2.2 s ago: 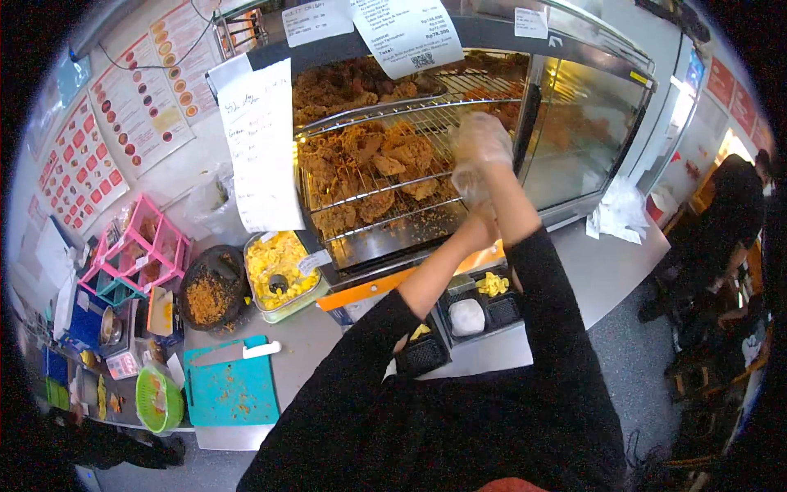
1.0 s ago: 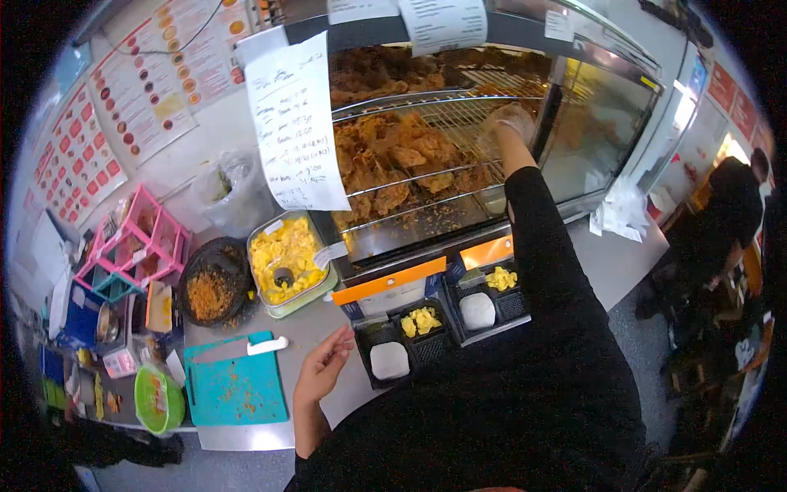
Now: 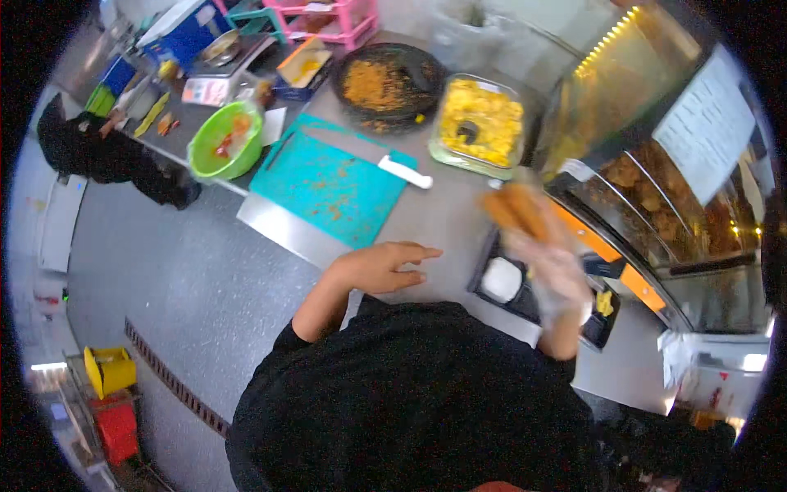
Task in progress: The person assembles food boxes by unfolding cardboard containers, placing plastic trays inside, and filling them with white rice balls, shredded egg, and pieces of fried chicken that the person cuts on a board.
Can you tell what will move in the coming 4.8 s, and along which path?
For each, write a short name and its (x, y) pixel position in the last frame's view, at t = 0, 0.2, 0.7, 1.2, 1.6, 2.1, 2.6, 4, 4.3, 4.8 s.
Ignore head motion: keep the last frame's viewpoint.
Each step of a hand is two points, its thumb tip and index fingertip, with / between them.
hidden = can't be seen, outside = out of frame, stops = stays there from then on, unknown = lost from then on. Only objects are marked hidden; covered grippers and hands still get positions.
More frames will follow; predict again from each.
breaded fried chicken cutlet: (502, 212) (359, 173) hidden hidden hidden hidden hidden (357, 174) (364, 184) (356, 177)
breaded fried chicken cutlet: (526, 209) (370, 169) (307, 153) stops
white-handled knife: (373, 157) (373, 157) (373, 157) (373, 157) (373, 157) (373, 157) (373, 157) (358, 143) (380, 152) (357, 172)
sliding glass door of the food warmer: (723, 292) (723, 292) (723, 292) (725, 297) (711, 257) (671, 232) (650, 211) stops
left hand: (421, 278)/(438, 249) (363, 274)/(374, 244) (315, 212)/(307, 189) (335, 187)/(310, 167) unknown
right hand: (508, 236)/(525, 187) (364, 190)/(373, 160) (414, 191)/(419, 166) (699, 264)/(699, 270) (683, 239)/(682, 245) (633, 177)/(637, 177) (555, 159)/(581, 166) (398, 174)/(394, 156) (402, 202)/(412, 193) (382, 218)/(394, 217)

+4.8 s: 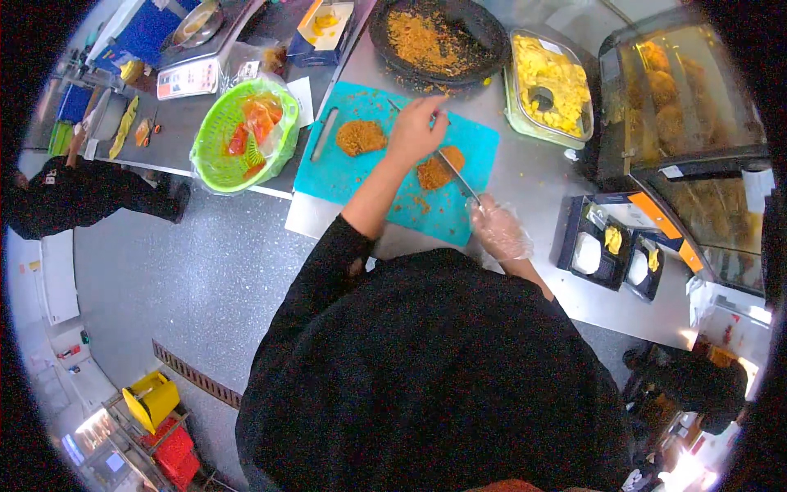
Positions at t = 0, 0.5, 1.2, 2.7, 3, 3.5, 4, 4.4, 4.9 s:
white-handled knife: (443, 160) (441, 170) (445, 148) (447, 153) (435, 161) (434, 173) (430, 174) (430, 181) (448, 50)
left hand: (441, 116)/(441, 103) (451, 121)/(438, 129) (450, 97)/(440, 109) (450, 106)/(441, 114) (442, 106)/(434, 118) (441, 126)/(432, 132) (438, 125)/(429, 133) (442, 137)/(434, 140) (433, 162)/(427, 141)
right hand: (476, 209)/(483, 204) (468, 208)/(474, 209) (481, 190)/(488, 193) (478, 187)/(485, 190) (475, 203)/(480, 204) (468, 213)/(471, 216) (462, 213)/(471, 220) (452, 222)/(456, 223) (474, 96)/(481, 101)

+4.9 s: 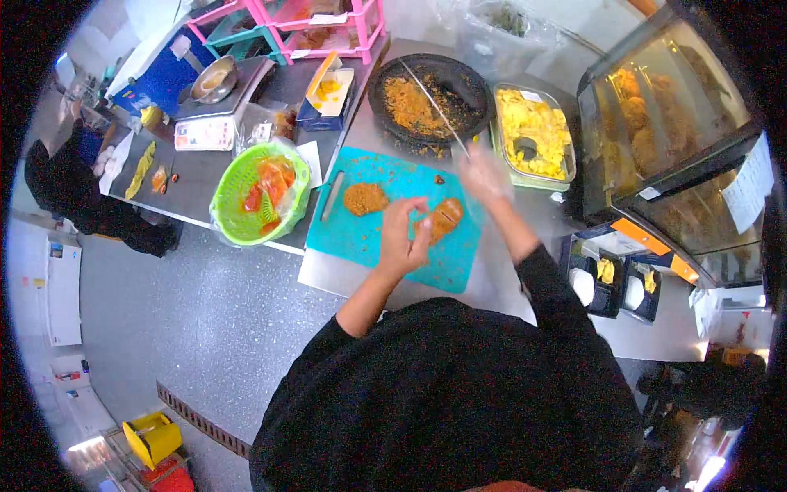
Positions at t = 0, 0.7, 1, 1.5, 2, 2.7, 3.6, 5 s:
breaded fried chicken cutlet: (441, 220) (432, 230) (468, 235) (602, 302) stops
breaded fried chicken cutlet: (365, 198) (365, 198) (365, 198) (365, 198) (365, 198) (379, 203) (412, 222) (412, 222)
white-handled knife: (440, 113) (447, 102) (447, 102) (447, 102) (447, 102) (444, 114) (418, 231) (436, 221)
left hand: (430, 220)/(424, 201) (365, 259)/(365, 248) (411, 241)/(412, 228) (420, 238)/(420, 226) (380, 226)/(378, 214) (381, 224)/(362, 195) (423, 176)/(411, 184) (428, 159)/(420, 169)
right hand: (465, 156)/(471, 159) (416, 250)/(421, 215) (448, 248)/(462, 224) (598, 301)/(610, 292) (570, 236)/(579, 222) (463, 158)/(473, 153) (446, 274)/(448, 273) (459, 253)/(464, 257)

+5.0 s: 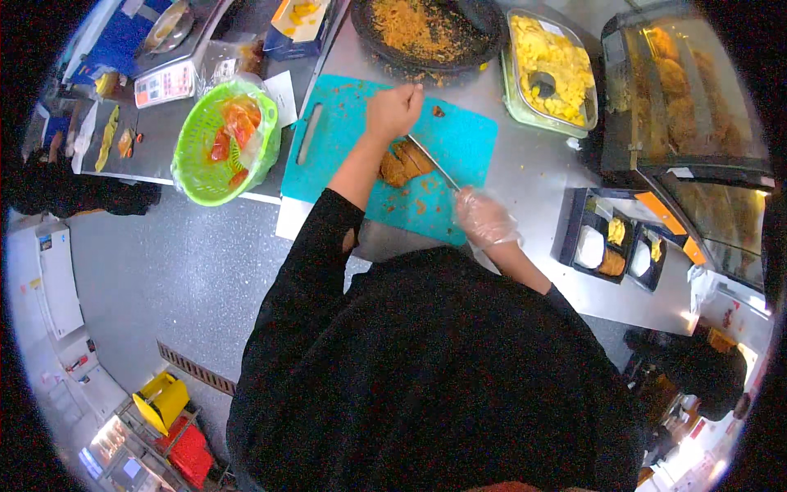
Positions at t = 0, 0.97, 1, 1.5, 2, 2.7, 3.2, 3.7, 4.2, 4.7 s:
breaded fried chicken cutlet: (407, 161) (407, 161) (407, 161) (407, 161) (407, 161) (407, 161) (393, 166) (621, 233) (646, 268) (646, 266)
white-handled knife: (430, 160) (406, 176) (407, 177) (399, 181) (403, 180) (428, 7) (447, 30) stops
left hand: (421, 89)/(411, 99) (391, 108)/(385, 119) (391, 108)/(385, 119) (363, 105)/(365, 120) (374, 109)/(371, 120) (339, 167)/(331, 142) (313, 203)/(310, 185) (403, 174)/(401, 152) (519, 215)/(518, 194) (541, 244)/(543, 229)
right hand: (457, 199)/(462, 202) (441, 218)/(445, 216) (440, 219)/(445, 218) (438, 219)/(444, 218) (436, 217)/(437, 211) (451, 40)/(459, 38) (374, 175)/(383, 154) (602, 227)/(615, 218) (642, 266)/(648, 261) (650, 259)/(660, 247)

